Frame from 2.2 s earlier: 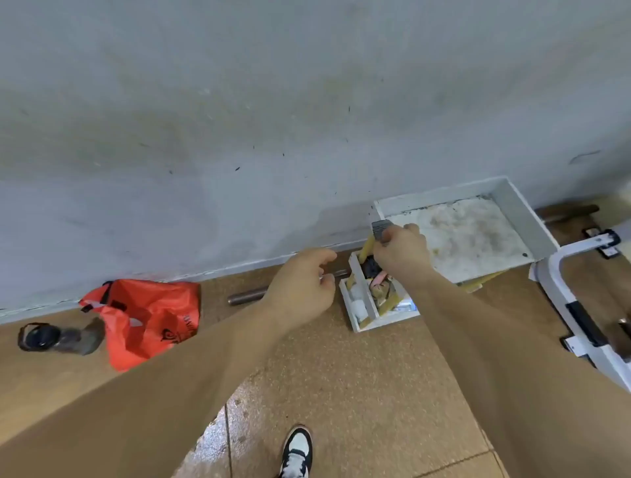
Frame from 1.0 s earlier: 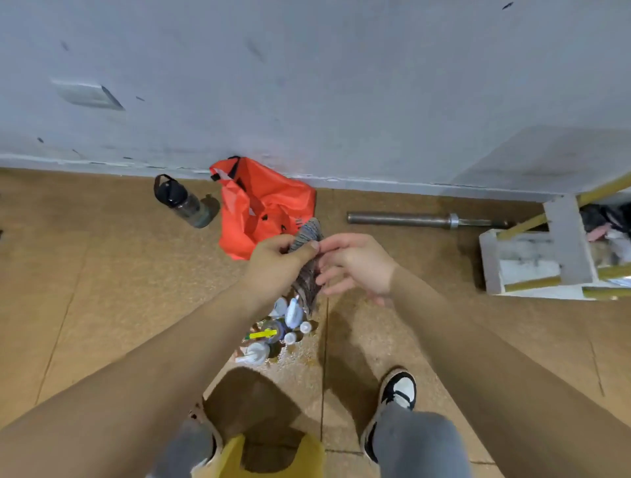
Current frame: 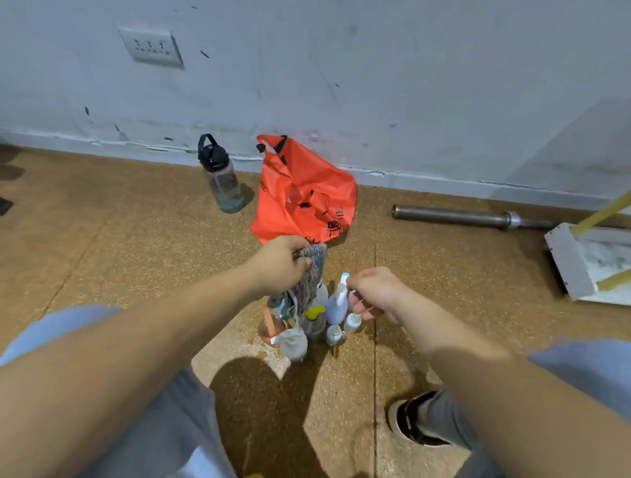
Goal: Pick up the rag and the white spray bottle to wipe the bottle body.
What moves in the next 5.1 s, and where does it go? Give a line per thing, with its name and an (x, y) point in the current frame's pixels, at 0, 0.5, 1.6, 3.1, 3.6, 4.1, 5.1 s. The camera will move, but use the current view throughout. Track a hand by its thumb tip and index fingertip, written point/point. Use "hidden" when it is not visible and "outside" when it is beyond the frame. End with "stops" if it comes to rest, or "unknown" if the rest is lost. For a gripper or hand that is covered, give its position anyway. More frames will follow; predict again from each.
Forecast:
gray striped rag: (308, 278) (262, 263) (297, 218) (288, 226) (288, 211) (322, 178) (370, 225)
white spray bottle with blue trigger: (319, 296) (319, 296) (319, 241) (381, 228) (365, 253) (370, 255) (395, 269)
left hand: (307, 258)/(310, 260) (265, 241)/(263, 244) (306, 203)/(305, 204) (314, 187)/(304, 195) (297, 154)/(287, 184) (312, 138)/(310, 173) (372, 196)/(363, 227)
right hand: (352, 284)/(351, 292) (329, 280)/(328, 285) (334, 233)/(345, 248) (382, 198)/(379, 190) (354, 216)/(344, 206) (353, 216)/(341, 211) (364, 231)/(365, 242)

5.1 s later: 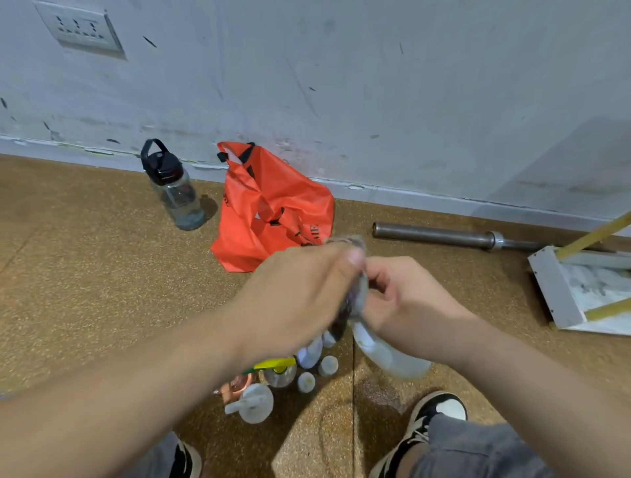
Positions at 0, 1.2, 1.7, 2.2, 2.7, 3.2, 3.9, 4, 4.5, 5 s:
gray striped rag: (351, 291) (316, 306) (363, 243) (292, 267) (294, 328) (360, 240) (308, 294) (288, 302) (335, 236) (349, 244)
white spray bottle with blue trigger: (385, 347) (371, 344) (371, 359) (382, 322) (386, 337) (372, 358) (365, 340) (378, 320) (365, 290) (376, 243)
left hand: (355, 251)/(341, 291) (349, 223)/(328, 246) (363, 270)/(350, 268) (289, 185)/(281, 228) (330, 218)/(309, 249) (353, 249)/(338, 265) (326, 219)/(318, 249) (301, 208)/(289, 239) (318, 213)/(314, 259) (380, 288)/(367, 280)
right hand: (343, 291)/(344, 307) (340, 280)/(353, 294) (340, 301)/(350, 307) (351, 263)/(350, 280) (344, 265)/(340, 281) (332, 293)/(354, 312) (336, 273)/(341, 289) (354, 254)/(352, 268) (373, 228)/(368, 230) (374, 210)/(364, 243)

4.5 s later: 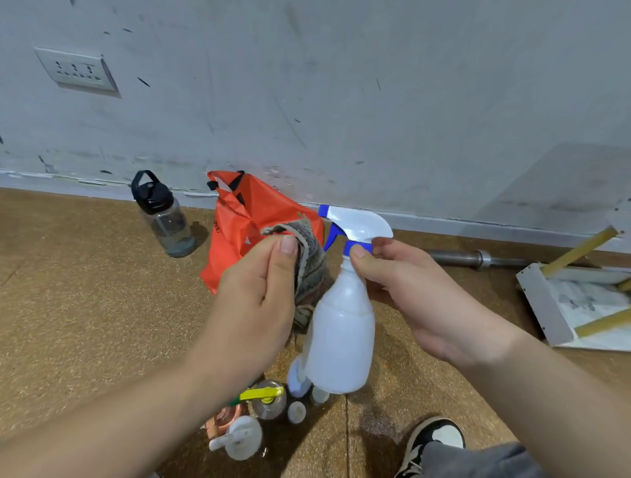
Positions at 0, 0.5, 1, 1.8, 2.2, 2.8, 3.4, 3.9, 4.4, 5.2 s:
gray striped rag: (308, 264) (324, 271) (341, 289) (272, 378) (274, 337) (294, 354) (266, 280) (336, 290) (326, 288) (262, 284)
white spray bottle with blue trigger: (343, 315) (352, 269) (354, 265) (328, 312) (331, 288) (340, 279) (358, 258) (366, 249) (356, 250) (357, 248)
left hand: (290, 243)/(288, 288) (355, 313)/(344, 306) (327, 297)/(349, 282) (305, 272)/(309, 300) (289, 270)/(302, 294) (292, 261)/(313, 286) (339, 285)/(328, 300) (328, 278)/(351, 279) (325, 281)/(339, 276) (335, 289)/(340, 291)
right hand: (349, 254)/(345, 256) (348, 237)/(341, 269) (351, 237)/(346, 271) (355, 234)/(349, 265) (374, 221)/(362, 251) (392, 221)/(377, 236) (349, 243)/(336, 270) (358, 234)/(338, 255) (345, 229)/(338, 261) (347, 240)/(333, 258)

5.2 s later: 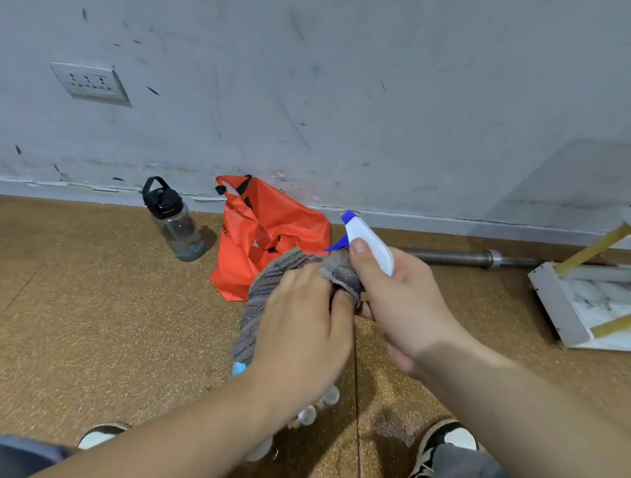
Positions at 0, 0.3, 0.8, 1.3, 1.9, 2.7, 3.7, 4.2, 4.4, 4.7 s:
gray striped rag: (271, 286) (315, 273) (319, 368) (301, 280) (331, 285) (321, 298) (306, 269) (321, 222) (321, 218) (318, 275)
white spray bottle with blue trigger: (365, 248) (334, 298) (343, 285) (345, 282) (353, 311) (351, 283) (352, 290) (319, 338) (318, 332) (342, 311)
left hand: (343, 289)/(348, 292) (315, 274)/(319, 300) (310, 271)/(337, 299) (307, 283)/(324, 286) (347, 293)/(344, 314) (318, 290)/(329, 292) (291, 254)/(294, 290) (326, 226)/(351, 216) (314, 236)/(336, 218) (304, 268)/(333, 266)
right hand: (355, 241)/(340, 259) (366, 232)/(354, 250) (381, 221)/(369, 231) (361, 245)/(361, 233) (344, 257)/(348, 259) (358, 238)/(360, 232) (372, 241)/(364, 230) (329, 281)/(316, 261) (327, 284)/(317, 264) (352, 244)/(351, 242)

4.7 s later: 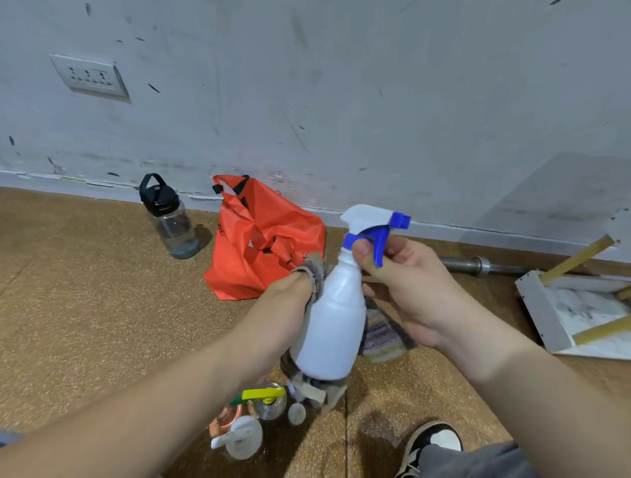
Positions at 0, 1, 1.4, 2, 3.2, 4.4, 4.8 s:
gray striped rag: (314, 276) (331, 281) (329, 275) (319, 277) (297, 303) (302, 263) (328, 274)
white spray bottle with blue trigger: (336, 311) (330, 319) (333, 325) (328, 326) (336, 331) (337, 306) (370, 252)
left hand: (300, 269)/(328, 268) (338, 280)/(346, 283) (335, 279)/(340, 296) (327, 278)/(333, 303) (327, 261)/(345, 263) (285, 232)/(299, 258) (354, 328)/(379, 296)
right hand: (348, 247)/(347, 245) (335, 259)/(329, 264) (335, 256)/(336, 272) (341, 257)/(353, 265) (323, 297)/(323, 283) (355, 243)/(351, 254) (369, 234)/(363, 247)

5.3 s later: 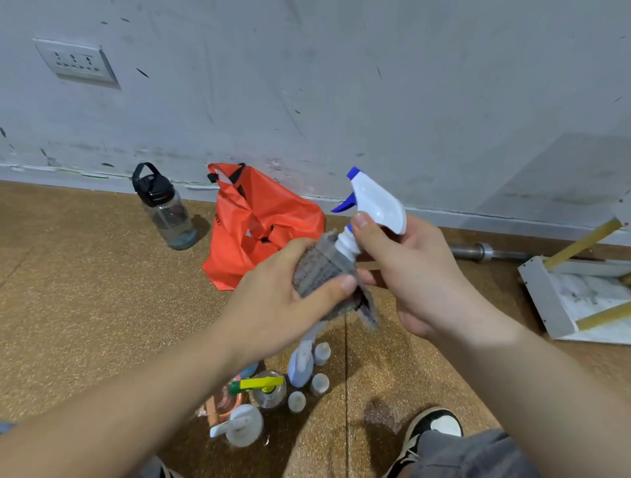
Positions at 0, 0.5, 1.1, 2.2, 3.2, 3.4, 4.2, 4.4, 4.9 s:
gray striped rag: (327, 276) (307, 298) (319, 256) (298, 350) (323, 263) (312, 259) (311, 264) (313, 260) (325, 268)
white spray bottle with blue trigger: (349, 241) (347, 251) (356, 230) (322, 271) (349, 227) (330, 264) (307, 327) (312, 319) (327, 285)
left hand: (353, 274)/(334, 253) (284, 235)/(308, 259) (329, 266)/(325, 238) (290, 270)/(315, 291) (334, 281)/(328, 232) (321, 258)/(332, 254) (314, 254)/(342, 282) (321, 250)/(341, 278) (338, 265)/(339, 259)
right hand: (357, 216)/(348, 228) (383, 211)/(377, 212) (339, 217)/(343, 226) (358, 231)/(349, 219) (346, 223)/(337, 232) (349, 220)/(342, 229) (329, 271)/(320, 260) (326, 263)/(321, 254) (339, 231)/(350, 236)

